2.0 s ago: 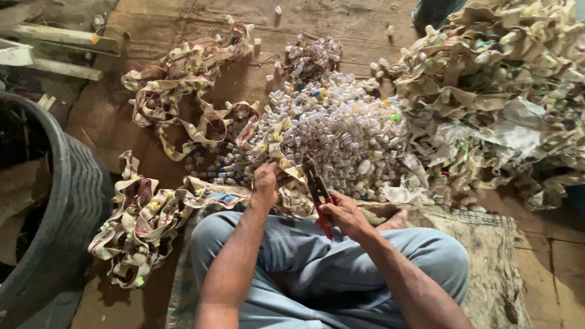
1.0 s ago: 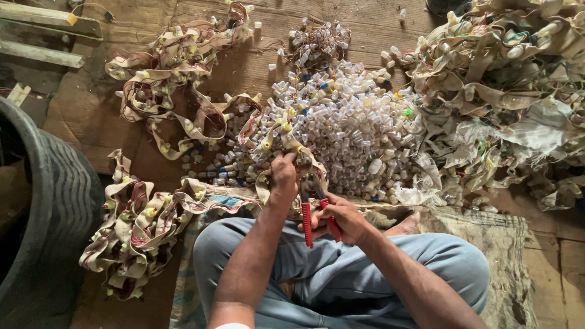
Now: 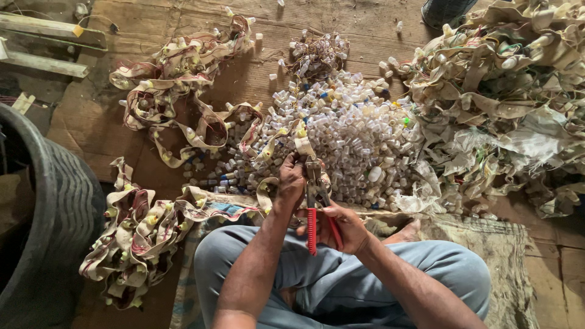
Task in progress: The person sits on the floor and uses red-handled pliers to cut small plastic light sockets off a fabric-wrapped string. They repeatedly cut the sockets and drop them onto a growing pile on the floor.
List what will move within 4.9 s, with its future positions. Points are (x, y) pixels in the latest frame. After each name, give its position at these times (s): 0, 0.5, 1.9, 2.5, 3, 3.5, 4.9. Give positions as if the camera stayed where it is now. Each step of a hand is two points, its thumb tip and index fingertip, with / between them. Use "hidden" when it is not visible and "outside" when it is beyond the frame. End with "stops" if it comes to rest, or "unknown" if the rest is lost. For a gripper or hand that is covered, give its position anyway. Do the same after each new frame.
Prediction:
red-handled pliers: (317, 204) (321, 202) (339, 183) (326, 186) (349, 179) (389, 95) (328, 180)
fabric-wrapped string of light sockets: (302, 146) (304, 147) (269, 161) (302, 155) (326, 156) (296, 153) (296, 161)
left hand: (303, 156)/(309, 152) (304, 157)/(310, 155) (252, 144)/(260, 140) (294, 149)/(305, 146) (332, 169)/(339, 150) (265, 166)/(263, 164) (309, 181)/(303, 175)
right hand: (329, 207)/(307, 200) (322, 193)/(317, 222) (334, 202)/(326, 195) (315, 205)/(316, 188) (332, 184)/(336, 186) (382, 90)/(373, 93) (332, 192)/(326, 185)

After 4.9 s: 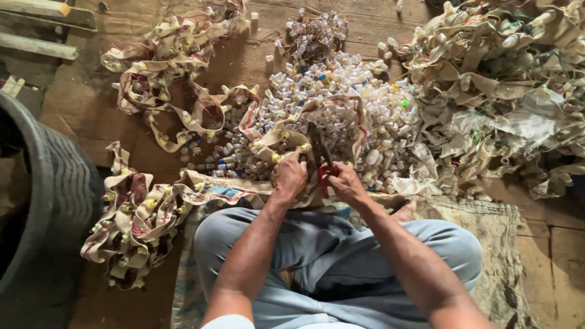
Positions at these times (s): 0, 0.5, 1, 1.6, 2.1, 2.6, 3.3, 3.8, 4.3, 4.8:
red-handled pliers: (323, 161) (368, 52) (372, 138) (323, 181) (322, 173) (312, 186) (309, 188) (309, 187) (314, 186) (324, 184)
fabric-wrapped string of light sockets: (291, 143) (293, 129) (303, 132) (267, 132) (287, 130) (295, 129) (300, 128) (300, 128) (295, 129) (288, 134)
left hand: (304, 162)/(298, 157) (323, 154)/(309, 158) (314, 146)/(312, 139) (250, 120)/(262, 118) (279, 127)/(286, 130) (289, 133)/(299, 129) (293, 134)/(301, 132) (294, 135)/(303, 134) (289, 132)/(295, 131) (294, 132)/(295, 135)
right hand: (326, 173)/(321, 167) (357, 77)/(351, 65) (370, 153)/(369, 153) (324, 196)/(319, 186) (326, 198)/(316, 184) (317, 211)/(301, 195) (320, 212)/(300, 194) (313, 195)/(298, 198) (313, 183)/(306, 203) (321, 185)/(324, 202)

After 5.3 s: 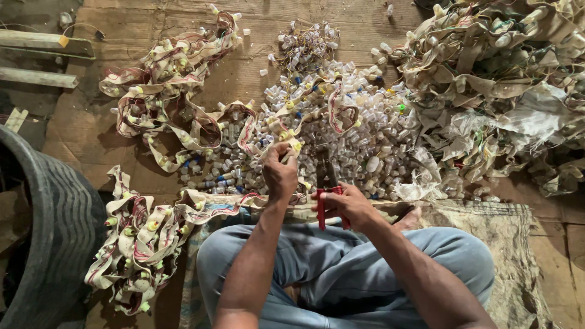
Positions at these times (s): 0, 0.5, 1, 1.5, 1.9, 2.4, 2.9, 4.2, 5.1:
red-handled pliers: (327, 185) (317, 198) (317, 199) (317, 200) (316, 200) (325, 191) (322, 189) (320, 186) (328, 175)
fabric-wrapped string of light sockets: (291, 145) (292, 142) (294, 141) (295, 140) (294, 140) (291, 150) (289, 150) (277, 144) (290, 156)
right hand: (325, 194)/(320, 191) (323, 217)/(306, 207) (325, 220)/(306, 210) (323, 219)/(306, 213) (311, 207)/(308, 213) (327, 194)/(322, 180) (318, 203)/(322, 202) (319, 198)/(323, 177) (322, 183)/(326, 184)

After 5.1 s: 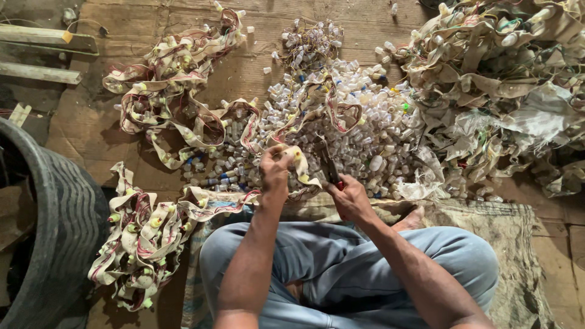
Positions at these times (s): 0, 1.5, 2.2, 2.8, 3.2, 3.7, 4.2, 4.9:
red-handled pliers: (331, 175) (332, 176) (321, 183) (326, 182) (330, 178) (327, 178) (328, 177) (321, 184)
left hand: (290, 154)/(285, 148) (288, 146)/(291, 148) (290, 149)/(292, 154) (292, 149)/(293, 156) (293, 148)/(286, 153) (296, 149)/(291, 157) stops
right hand: (325, 183)/(329, 184) (325, 185)/(326, 187) (325, 195)/(326, 172) (330, 191)/(332, 168) (337, 187)/(337, 164) (337, 190)/(334, 167) (337, 188)/(334, 165) (311, 192)/(315, 200)

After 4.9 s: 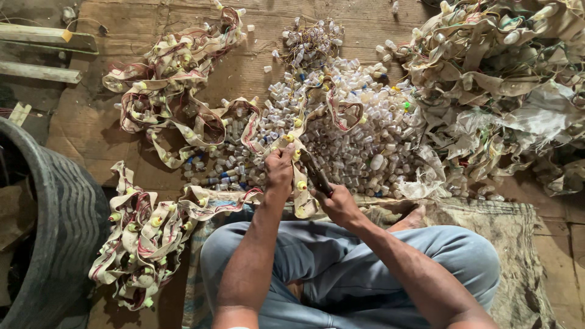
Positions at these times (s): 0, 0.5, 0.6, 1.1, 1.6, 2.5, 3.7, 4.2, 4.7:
red-handled pliers: (322, 183) (329, 179) (329, 180) (329, 178) (327, 184) (326, 182) (337, 166) (334, 169) (326, 178)
left hand: (292, 144)/(293, 154) (291, 146)/(293, 147) (291, 153)/(293, 147) (286, 145)/(295, 150) (295, 145)/(286, 130) (290, 147)/(284, 140) (291, 161)/(293, 143) (291, 161)/(293, 144) (298, 156)/(301, 145)
right hand: (312, 191)/(316, 198) (321, 181)/(322, 189) (321, 182)/(327, 193) (325, 183)/(322, 185) (330, 205)/(318, 186) (334, 204)/(324, 196) (348, 180)/(344, 171) (347, 172)/(348, 160) (317, 189)/(326, 197)

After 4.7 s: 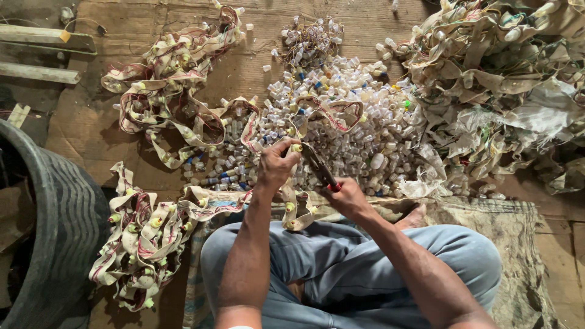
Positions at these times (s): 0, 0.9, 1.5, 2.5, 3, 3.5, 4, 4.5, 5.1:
red-handled pliers: (325, 176) (333, 178) (342, 168) (342, 169) (336, 179) (337, 171) (353, 158) (356, 161) (330, 179)
fabric-wrapped string of light sockets: (293, 148) (299, 154) (319, 169) (298, 151) (289, 146) (298, 149) (320, 157) (308, 153) (290, 149)
left hand: (297, 155)/(300, 143) (294, 160)/(295, 147) (323, 175)/(318, 170) (298, 145)/(299, 146) (286, 141)/(285, 145) (299, 146)/(299, 149) (325, 163)/(322, 166) (317, 157)/(314, 160) (289, 143)/(290, 145)
right hand: (316, 187)/(326, 195) (326, 184)/(327, 188) (334, 171)/(332, 173) (336, 166)/(335, 175) (332, 181)/(334, 188) (329, 182)/(333, 161) (334, 167)/(341, 160) (343, 160)/(346, 157) (326, 183)/(325, 180)

